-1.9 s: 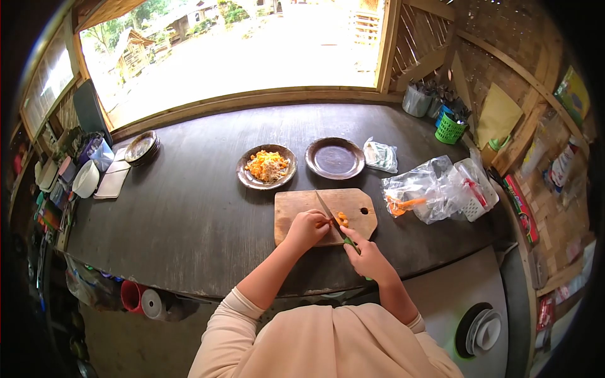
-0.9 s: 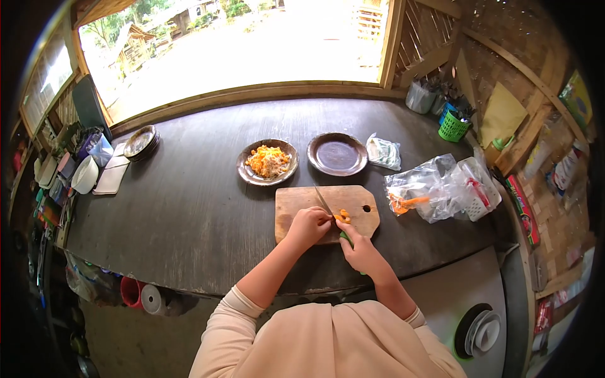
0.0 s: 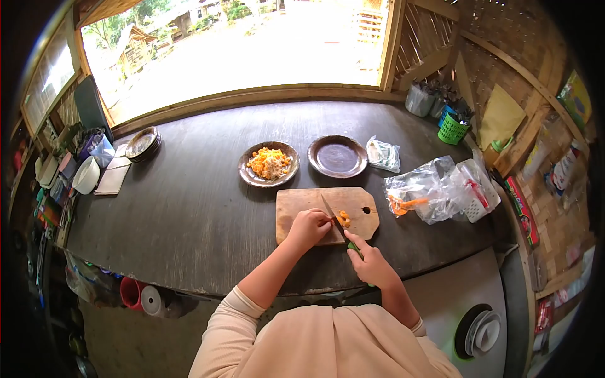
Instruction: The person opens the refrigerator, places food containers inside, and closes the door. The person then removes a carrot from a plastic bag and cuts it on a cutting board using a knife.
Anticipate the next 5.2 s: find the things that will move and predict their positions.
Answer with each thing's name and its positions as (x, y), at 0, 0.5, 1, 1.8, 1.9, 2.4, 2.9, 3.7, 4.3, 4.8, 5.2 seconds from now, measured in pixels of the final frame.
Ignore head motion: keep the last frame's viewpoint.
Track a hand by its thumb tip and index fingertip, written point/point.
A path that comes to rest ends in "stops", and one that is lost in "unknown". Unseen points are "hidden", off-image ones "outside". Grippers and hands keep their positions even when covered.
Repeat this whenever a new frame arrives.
right hand: (350, 250)/(347, 231) (349, 245)/(344, 227) (347, 241)/(342, 222) (350, 248)/(346, 230) (349, 247)/(345, 229) (344, 240)/(340, 221) (349, 248)/(345, 227) stops

